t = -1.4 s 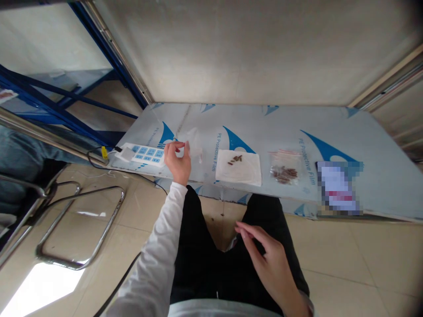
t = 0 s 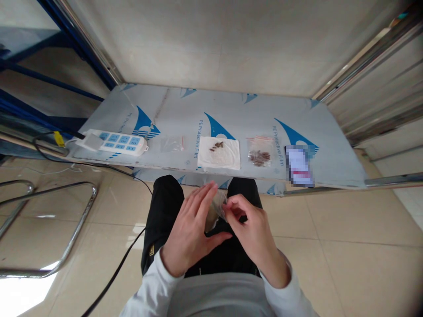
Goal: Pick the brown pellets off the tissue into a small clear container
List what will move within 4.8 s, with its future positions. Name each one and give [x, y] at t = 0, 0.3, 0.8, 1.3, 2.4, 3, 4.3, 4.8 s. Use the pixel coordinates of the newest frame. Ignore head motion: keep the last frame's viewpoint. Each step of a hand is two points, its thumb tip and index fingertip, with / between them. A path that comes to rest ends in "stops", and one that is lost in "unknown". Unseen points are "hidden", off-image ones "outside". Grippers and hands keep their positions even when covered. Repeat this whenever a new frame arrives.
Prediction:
small clear zip bag: [217, 206] [212, 210] [202, 214] [206, 201] [204, 201] [202, 202] [203, 203] [197, 203]
left hand: [228, 228]/[221, 190] [223, 216]/[221, 192] [208, 218]/[205, 199] [214, 200]/[208, 183] [214, 204]/[206, 184] [210, 203]/[203, 184] [211, 204]/[206, 186] [205, 204]/[198, 186]
right hand: [227, 209]/[224, 211] [223, 207]/[218, 203] [224, 144]/[219, 144] [219, 181]/[211, 178] [220, 176]/[219, 169] [215, 168]/[212, 165] [217, 160]/[213, 157] [211, 150]/[208, 149]

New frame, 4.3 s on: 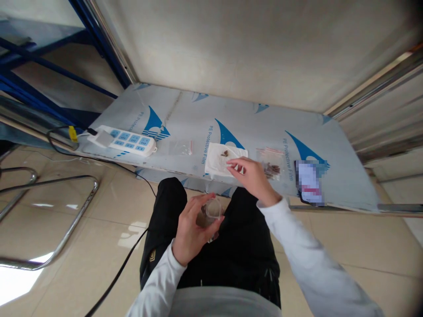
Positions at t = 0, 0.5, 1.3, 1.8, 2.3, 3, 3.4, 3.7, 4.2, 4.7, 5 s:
small clear zip bag: [211, 214] [205, 214] [213, 217] [229, 207] [236, 205] [211, 213] [205, 221] [201, 219] [210, 219] [216, 221] [227, 212]
brown pellet: hidden hidden [228, 156] [228, 156] [228, 156] [228, 156] [228, 156] [226, 153] [212, 224] hidden hidden
left hand: [219, 216]/[216, 197] [213, 215]/[208, 196] [227, 223]/[222, 198] [218, 215]/[218, 216] [220, 220]/[221, 211] [228, 219]/[210, 196] [215, 211]/[203, 204] [212, 210]/[201, 201] [221, 218]/[214, 204] [222, 223]/[214, 206] [224, 220]/[221, 214]
right hand: [227, 169]/[224, 166] [221, 158]/[217, 157] [223, 227]/[217, 225] [251, 200]/[245, 200] [267, 203]/[259, 205] [218, 232]/[212, 225] [228, 157]/[229, 154] [226, 156]/[227, 155] [218, 227]/[214, 224] [215, 234]/[213, 230] [238, 201]/[234, 200]

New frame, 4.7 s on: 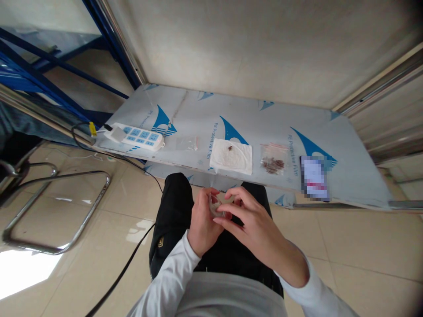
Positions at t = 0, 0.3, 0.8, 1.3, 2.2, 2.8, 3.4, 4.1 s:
small clear zip bag: [220, 207] [232, 199] [239, 197] [237, 208] [236, 228] [236, 227] [243, 232] [253, 218]
left hand: [226, 210]/[218, 194] [227, 204]/[225, 201] [228, 203]/[228, 198] [226, 204]/[225, 206] [227, 224]/[226, 223] [225, 221]/[225, 225] [231, 223]/[229, 225] [226, 211]/[227, 209]
right hand: [219, 216]/[217, 214] [241, 187]/[238, 188] [244, 193]/[242, 180] [234, 208]/[230, 200] [229, 221]/[230, 226] [234, 222]/[233, 227] [233, 225]/[231, 221] [251, 206]/[246, 205]

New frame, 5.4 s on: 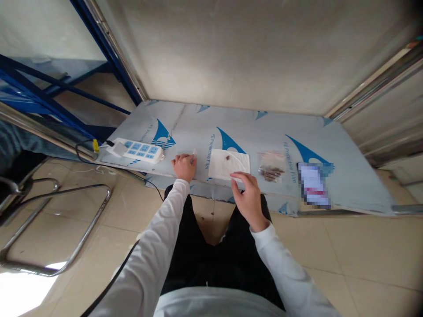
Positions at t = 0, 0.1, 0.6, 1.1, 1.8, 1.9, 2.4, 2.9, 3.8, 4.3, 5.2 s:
small clear zip bag: [189, 158] [190, 161] [212, 198] [217, 238] [216, 246] [213, 243] [212, 235] [216, 223] [227, 238] [229, 236] [233, 232]
brown pellet: [227, 158] [227, 158] [227, 158] [227, 158] [227, 158] [227, 158] [229, 158] [221, 221] hidden hidden hidden
left hand: [196, 159]/[195, 157] [197, 163]/[196, 160] [210, 209]/[212, 205] [225, 244]/[226, 221] [222, 249]/[222, 233] [219, 245]/[218, 230] [218, 237]/[216, 222] [227, 226]/[223, 210] [221, 237]/[226, 230] [225, 235]/[228, 234] [225, 229]/[223, 226]
right hand: [234, 180]/[230, 177] [227, 182]/[223, 181] [219, 203]/[216, 203] [228, 236]/[221, 240] [231, 158]/[226, 158] [229, 159]/[225, 160] [229, 160]/[230, 161] [222, 226]/[224, 226] [239, 245]/[231, 244] [232, 236]/[229, 227] [235, 225]/[235, 230]

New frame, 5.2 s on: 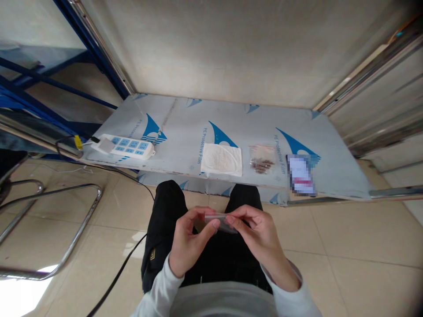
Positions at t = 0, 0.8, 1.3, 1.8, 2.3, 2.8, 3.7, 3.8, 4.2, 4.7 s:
small clear zip bag: [222, 222] [228, 232] [231, 225] [229, 217] [265, 154] [259, 156] [187, 145] [182, 147] [185, 145] [186, 146]
stack of clear bags with brown pellets: [262, 164] [262, 164] [262, 164] [262, 164] [262, 164] [259, 161] [190, 149] [184, 150] [189, 150] [189, 150]
left hand: [216, 220]/[215, 217] [225, 223]/[224, 227] [227, 221]/[231, 218] [221, 213]/[220, 216] [192, 208]/[193, 205] [193, 213]/[195, 210] [180, 225]/[186, 222] [179, 228]/[184, 225] stops
right hand: [226, 216]/[227, 220] [225, 225]/[225, 227] [237, 219]/[229, 219] [237, 213]/[236, 216] [272, 143]/[273, 145] [250, 155]/[264, 146] [185, 144]/[188, 137] [179, 147]/[187, 136] [190, 142]/[190, 143] [191, 140]/[192, 141]

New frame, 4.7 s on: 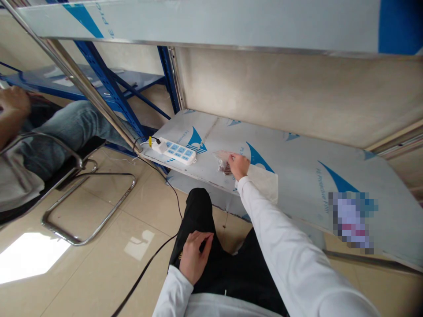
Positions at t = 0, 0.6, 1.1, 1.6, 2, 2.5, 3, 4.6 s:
small clear zip bag: [224, 160] [235, 167] [279, 223] [273, 219] [262, 248] [258, 210] [264, 194] [266, 179]
left hand: [212, 237]/[215, 236] [216, 224]/[216, 222] [280, 215]/[270, 210] [254, 205]/[255, 210] [274, 235]/[264, 241] [273, 203]/[266, 204] [259, 192]/[256, 195] [261, 167]/[263, 166]
right hand: [231, 156]/[230, 156] [251, 167]/[244, 165] [296, 224]/[285, 221] [300, 224]/[292, 215] [276, 250]/[267, 237] [264, 202]/[259, 201] [271, 193]/[269, 190] [263, 183]/[265, 170]

